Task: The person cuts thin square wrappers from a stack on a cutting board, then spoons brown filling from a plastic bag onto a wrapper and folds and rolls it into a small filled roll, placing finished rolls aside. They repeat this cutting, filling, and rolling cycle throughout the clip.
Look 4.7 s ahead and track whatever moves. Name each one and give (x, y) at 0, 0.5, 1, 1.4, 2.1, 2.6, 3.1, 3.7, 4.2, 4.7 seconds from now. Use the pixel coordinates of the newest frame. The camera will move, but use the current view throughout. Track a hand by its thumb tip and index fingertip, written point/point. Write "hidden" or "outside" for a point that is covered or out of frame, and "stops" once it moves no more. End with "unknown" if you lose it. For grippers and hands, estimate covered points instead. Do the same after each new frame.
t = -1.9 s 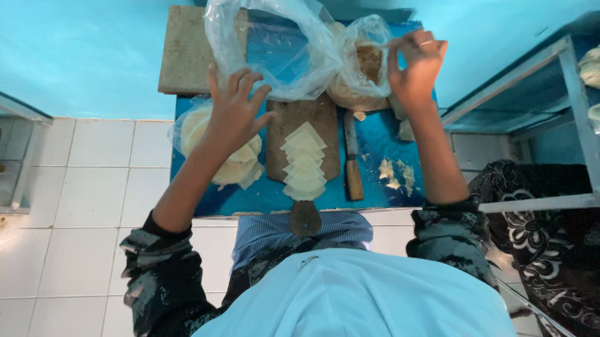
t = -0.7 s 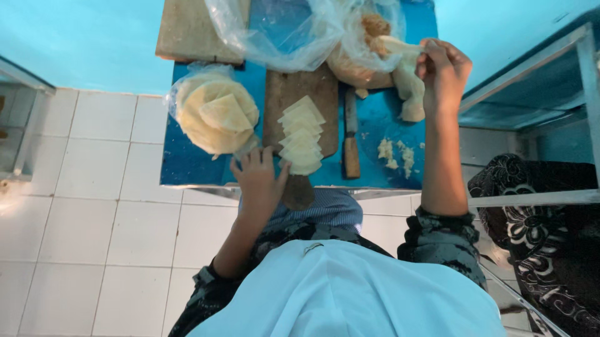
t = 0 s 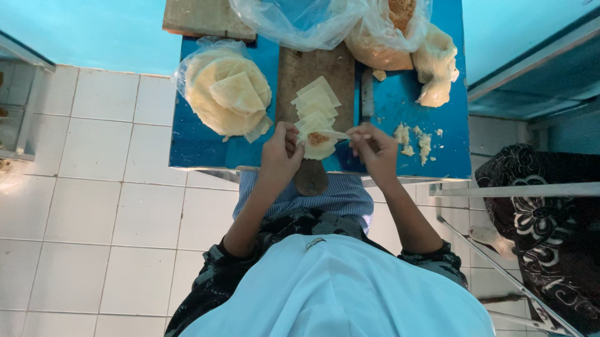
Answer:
small white plastic spoon: (331, 135) (323, 141) (399, 14) (397, 20) stops
left hand: (303, 144)/(294, 133) (301, 143)/(292, 131) (306, 142)/(301, 132) (311, 150)/(309, 140) (315, 152)/(313, 146) (313, 157)/(313, 148) (310, 153)/(311, 146) (307, 148)/(309, 142) (309, 145)/(312, 140) (310, 138)/(309, 134)
right hand: (355, 136)/(351, 134) (355, 147)/(350, 147) (409, 28)/(422, 3) (334, 157)/(348, 137) (326, 153)/(340, 143) (325, 165)/(329, 150) (323, 157)/(327, 147) (321, 148)/(323, 136) (325, 142)/(326, 115) (319, 141)/(320, 121)

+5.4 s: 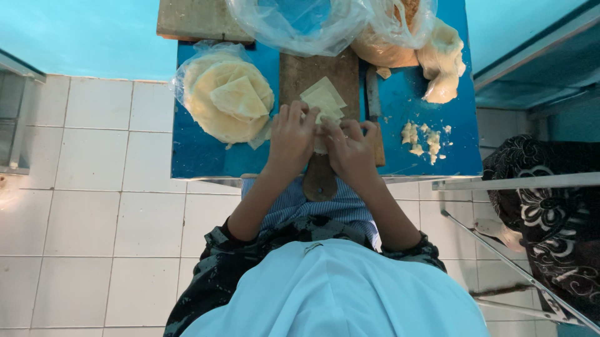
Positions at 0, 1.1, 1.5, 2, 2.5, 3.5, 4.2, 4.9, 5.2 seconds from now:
small white plastic spoon: (402, 16) (399, 9) (399, 7) (403, 6) (409, 6) (356, 118) (331, 140) (330, 138) (413, 65)
thin pale pastry wrapper: (320, 131) (327, 5) (290, 12) stops
left hand: (314, 129)/(316, 114) (316, 134)/(302, 111) (312, 142)/(296, 123) (307, 140)/(303, 134) (308, 141)/(300, 137) (308, 135)/(305, 126) (310, 137)/(306, 124) (311, 136)/(307, 125) (316, 137)/(315, 126)
right hand: (329, 138)/(326, 120) (355, 44)/outside (401, 24)/outside (407, 21)/outside (430, 6)/outside (388, 115)/(399, 98) (361, 155)/(361, 155) (363, 153)/(363, 149) (425, 75)/(441, 72)

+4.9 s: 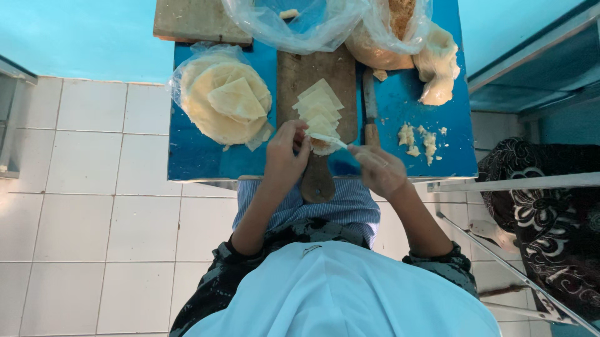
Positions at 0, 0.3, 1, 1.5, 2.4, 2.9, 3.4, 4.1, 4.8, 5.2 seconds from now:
small white plastic spoon: (328, 139) (411, 67) (414, 41) stops
thin pale pastry wrapper: (323, 146) (328, 145) (328, 144) (326, 146) (323, 145) (322, 143) (322, 140) (323, 138) (319, 134) (316, 124)
left hand: (309, 138)/(305, 127) (314, 139)/(313, 127) (314, 142)/(316, 130) (315, 146)/(316, 140) (315, 147)/(316, 140) (318, 153)/(317, 142) (316, 144)/(318, 137) (314, 141)/(318, 136) (311, 135)/(312, 130) (311, 123)/(309, 112)
right hand: (362, 155)/(362, 151) (423, 77)/(439, 74) (380, 93)/(400, 69) (339, 147)/(347, 118) (324, 155)/(334, 130) (326, 150)/(331, 127) (330, 142)/(326, 116) (326, 138)/(320, 109) (324, 134)/(320, 109) (325, 131)/(321, 109)

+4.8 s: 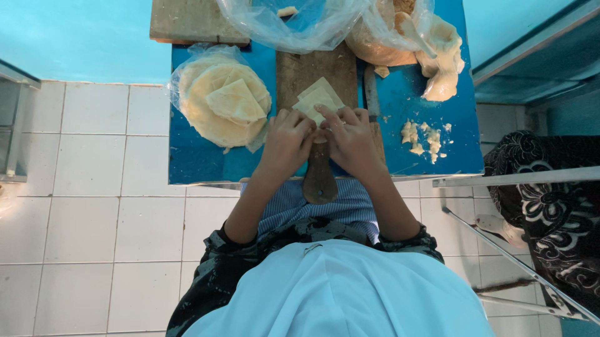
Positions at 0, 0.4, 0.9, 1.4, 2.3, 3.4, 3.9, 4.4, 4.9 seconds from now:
small white plastic spoon: (415, 35) (415, 35) (415, 35) (415, 35) (415, 35) (418, 33) (422, 20) (416, 17) (419, 47)
thin pale pastry wrapper: (320, 132) (316, 122) (323, 107) (341, 102) outside stops
left hand: (311, 134)/(312, 128) (311, 121)/(308, 110) (321, 125)/(313, 102) (321, 113)/(318, 98) (330, 126)/(324, 118) (304, 137)/(306, 125) (305, 133)/(304, 126) (307, 131)/(301, 126) (308, 133)/(304, 121)
right hand: (324, 132)/(319, 107) (325, 130)/(320, 107) (331, 113)/(348, 83) (346, 112)/(354, 76) (339, 142)/(352, 102) (420, 59)/(447, 38) (438, 16)/outside (447, 15)/outside (453, 52)/(471, 30)

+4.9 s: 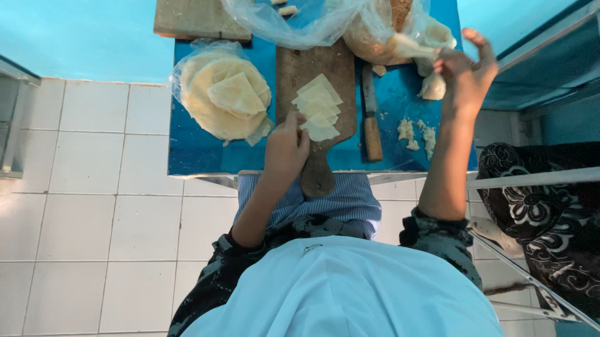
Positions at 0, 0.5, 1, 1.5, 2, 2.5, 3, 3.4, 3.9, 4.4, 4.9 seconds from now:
small white plastic spoon: (414, 49) (333, 124) (325, 133) (411, 55) (401, 32) stops
left hand: (306, 131)/(302, 119) (301, 133)/(300, 127) (302, 131)/(300, 126) (302, 130)/(305, 124) (316, 136)/(314, 132) (314, 138)/(314, 134) (313, 139)/(313, 132) (312, 148)/(309, 136) (305, 135)/(307, 128) (309, 130)/(308, 125) (307, 129)/(309, 123)
right hand: (447, 54)/(465, 34) (360, 121)/(371, 103) (351, 151)/(348, 147) (431, 75)/(445, 69) (351, 123)/(363, 100) (331, 136)/(341, 114) (320, 142)/(330, 118) (322, 138)/(323, 115) (317, 131)/(316, 109) (319, 133)/(314, 107) (318, 128)/(313, 90)

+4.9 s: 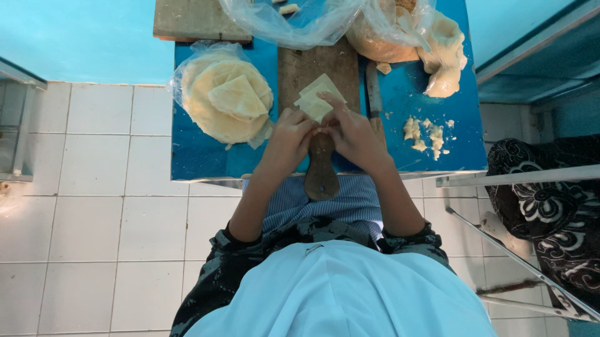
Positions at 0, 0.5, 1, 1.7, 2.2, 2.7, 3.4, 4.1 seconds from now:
small white plastic spoon: (412, 32) (412, 32) (412, 32) (412, 32) (412, 32) (402, 24) (402, 23) (403, 3)
thin pale pastry wrapper: (320, 126) (321, 122) (318, 116) (326, 117) (329, 74) outside stops
left hand: (314, 132)/(316, 126) (314, 127)/(315, 123) (312, 123)/(313, 118) (326, 124)/(316, 93) (314, 121)/(297, 94) (315, 126)/(301, 107) (316, 122)/(307, 114) (307, 116)/(302, 109)
right hand: (326, 131)/(320, 92) (325, 129)/(322, 101) (323, 124)/(322, 98) (332, 121)/(341, 82) (337, 77)/(333, 35) (396, 35)/(413, 13) (406, 15)/outside (420, 9)/outside

